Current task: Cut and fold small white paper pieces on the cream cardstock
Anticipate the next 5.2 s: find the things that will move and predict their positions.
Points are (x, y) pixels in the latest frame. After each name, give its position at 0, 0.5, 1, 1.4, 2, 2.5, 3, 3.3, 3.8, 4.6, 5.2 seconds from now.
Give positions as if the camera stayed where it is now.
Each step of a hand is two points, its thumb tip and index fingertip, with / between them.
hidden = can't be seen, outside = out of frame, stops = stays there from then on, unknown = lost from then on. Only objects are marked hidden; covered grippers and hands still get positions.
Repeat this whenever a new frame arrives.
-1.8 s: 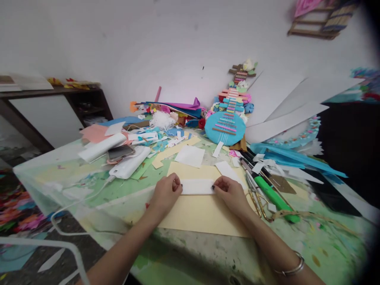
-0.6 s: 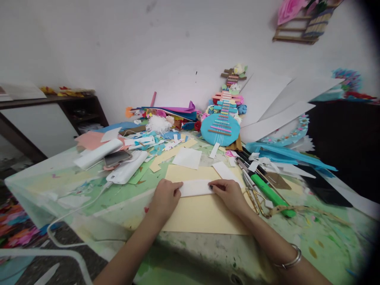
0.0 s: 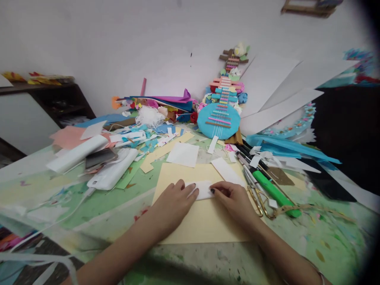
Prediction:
folded white paper piece: (199, 190) (192, 190) (191, 192) (192, 191) (191, 188) (191, 191) (190, 193) (191, 192) stops
left hand: (188, 201)/(198, 192) (206, 218)/(203, 192) (197, 211)/(201, 193) (198, 211)/(202, 194) (202, 208)/(203, 191) (186, 194)/(185, 183) (174, 193)/(169, 190) (175, 195)/(171, 189) (177, 195)/(172, 191) (177, 183)/(174, 189) (178, 185)/(185, 188)
right hand: (215, 190)/(210, 191) (215, 189)/(210, 189) (217, 190)/(209, 185) (216, 188)/(206, 182) (216, 194)/(204, 184) (208, 198)/(201, 193) (213, 193)/(206, 193) (213, 186)/(211, 182) (208, 184)/(208, 180) (211, 180)/(210, 182) (212, 181)/(213, 182)

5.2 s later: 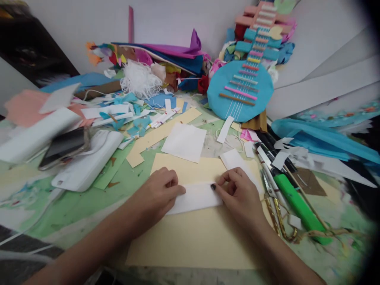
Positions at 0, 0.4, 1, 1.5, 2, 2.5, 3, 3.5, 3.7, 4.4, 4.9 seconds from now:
folded white paper piece: (194, 198) (202, 199) (191, 208) (194, 216) (193, 220) (198, 222) (198, 217) (244, 233) (251, 224) (246, 246) (243, 243)
left hand: (173, 191)/(184, 194) (184, 205)/(192, 203) (211, 237)/(205, 203) (191, 235)/(203, 205) (191, 238)/(201, 206) (185, 226)/(187, 203) (179, 204)/(176, 194) (232, 212)/(221, 181) (244, 198)/(230, 175) (244, 207)/(232, 190) (249, 195)/(231, 187)
right hand: (219, 185)/(221, 186) (219, 187)/(219, 188) (220, 188)/(219, 184) (189, 252)/(191, 215) (188, 251)/(198, 212) (192, 249)/(215, 212) (207, 241)/(220, 208) (231, 199)/(227, 195) (240, 193)/(234, 198) (249, 205)/(237, 198) (249, 197)/(243, 203)

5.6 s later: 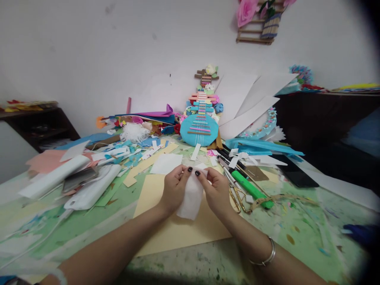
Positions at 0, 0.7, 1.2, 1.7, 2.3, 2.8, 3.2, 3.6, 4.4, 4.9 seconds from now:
folded white paper piece: (192, 193) (195, 199) (213, 187) (212, 175) (209, 171) (209, 179) (216, 191) stops
white paper piece: (166, 164) (166, 164) (166, 164) (166, 164) (166, 164) (169, 164) (169, 158) (189, 172) stops
left hand: (191, 168)/(190, 178) (197, 173)/(192, 182) (204, 180)/(199, 185) (199, 175)/(194, 181) (200, 177)/(193, 190) (163, 163)/(155, 160) (171, 155)/(169, 151) (180, 163)/(181, 154) (180, 161)/(179, 153) (181, 161)/(181, 157)
right hand: (198, 173)/(200, 181) (200, 171)/(198, 176) (217, 159)/(215, 164) (215, 160)/(212, 160) (208, 166)/(208, 173) (213, 170)/(211, 167) (217, 167)/(210, 155) (202, 176)/(200, 156) (205, 172)/(203, 167) (205, 170)/(200, 168)

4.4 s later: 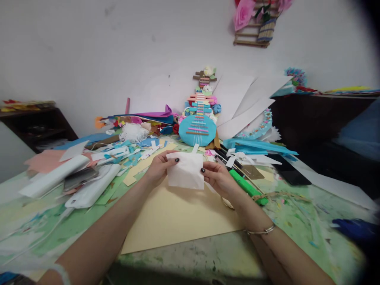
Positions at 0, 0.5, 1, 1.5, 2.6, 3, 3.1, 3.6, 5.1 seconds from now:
white paper piece: (186, 170) (187, 173) (191, 168) (192, 168) (194, 167) (195, 169) (195, 169) (194, 169) (199, 172)
left hand: (179, 160)/(178, 153) (180, 160)/(180, 156) (182, 165)/(184, 161) (184, 162)/(186, 159) (179, 161)/(181, 160) (179, 164)/(181, 162) (179, 163)/(181, 162) (178, 163)/(181, 161) (196, 178)/(198, 168)
right hand: (203, 170)/(201, 166) (203, 168)/(198, 167) (206, 166)/(206, 166) (205, 166)/(208, 166) (213, 167)/(211, 163) (215, 168)/(212, 165) (215, 168)/(212, 164) (214, 168)/(211, 165) (202, 172)/(200, 168)

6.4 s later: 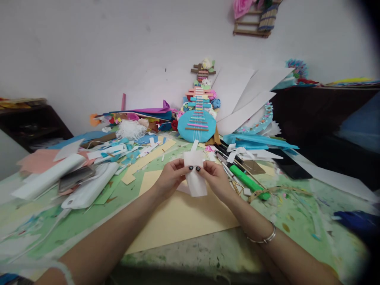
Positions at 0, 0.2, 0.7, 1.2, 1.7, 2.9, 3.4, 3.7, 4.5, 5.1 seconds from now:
white paper piece: (195, 174) (196, 174) (195, 178) (196, 178) (195, 174) (206, 163) (206, 163) (204, 164) (190, 166) (185, 172)
left hand: (193, 167)/(192, 165) (192, 166)/(191, 162) (191, 166)/(189, 159) (184, 161)/(178, 156) (195, 172)/(194, 166) (203, 181)/(197, 180) (202, 178)/(195, 178) (200, 180)/(196, 178) (184, 162)/(180, 161) (172, 169)/(172, 169)
right hand: (196, 169)/(201, 174) (197, 168)/(201, 174) (195, 173)/(202, 178) (195, 174)/(199, 178) (197, 169)/(201, 174) (210, 160)/(209, 163) (210, 159)/(209, 164) (207, 160)/(207, 164) (196, 172)/(199, 170) (201, 176)/(199, 171)

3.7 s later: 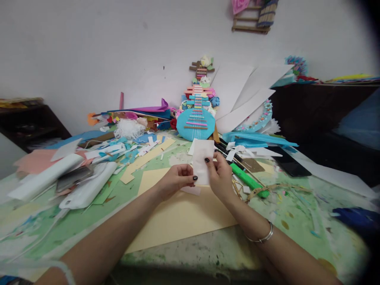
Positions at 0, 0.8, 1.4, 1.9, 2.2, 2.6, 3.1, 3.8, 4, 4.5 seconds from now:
white paper piece: (203, 162) (189, 165) (185, 170) (185, 170) (186, 170) (188, 171) (187, 171) stops
left hand: (199, 178)/(195, 176) (183, 160)/(179, 159) (172, 168)/(171, 168) (171, 170)/(174, 168) (175, 173)/(178, 172) (177, 170)/(178, 169) (176, 165)/(177, 164) (175, 163)/(175, 165) (175, 164)/(174, 165) (169, 163)/(173, 161)
right hand: (206, 159)/(207, 163) (195, 171)/(198, 169) (200, 175)/(198, 169) (184, 191)/(181, 171) (183, 191)/(180, 175) (182, 191)/(181, 177) (183, 190)/(176, 181) (182, 191)/(175, 184) stops

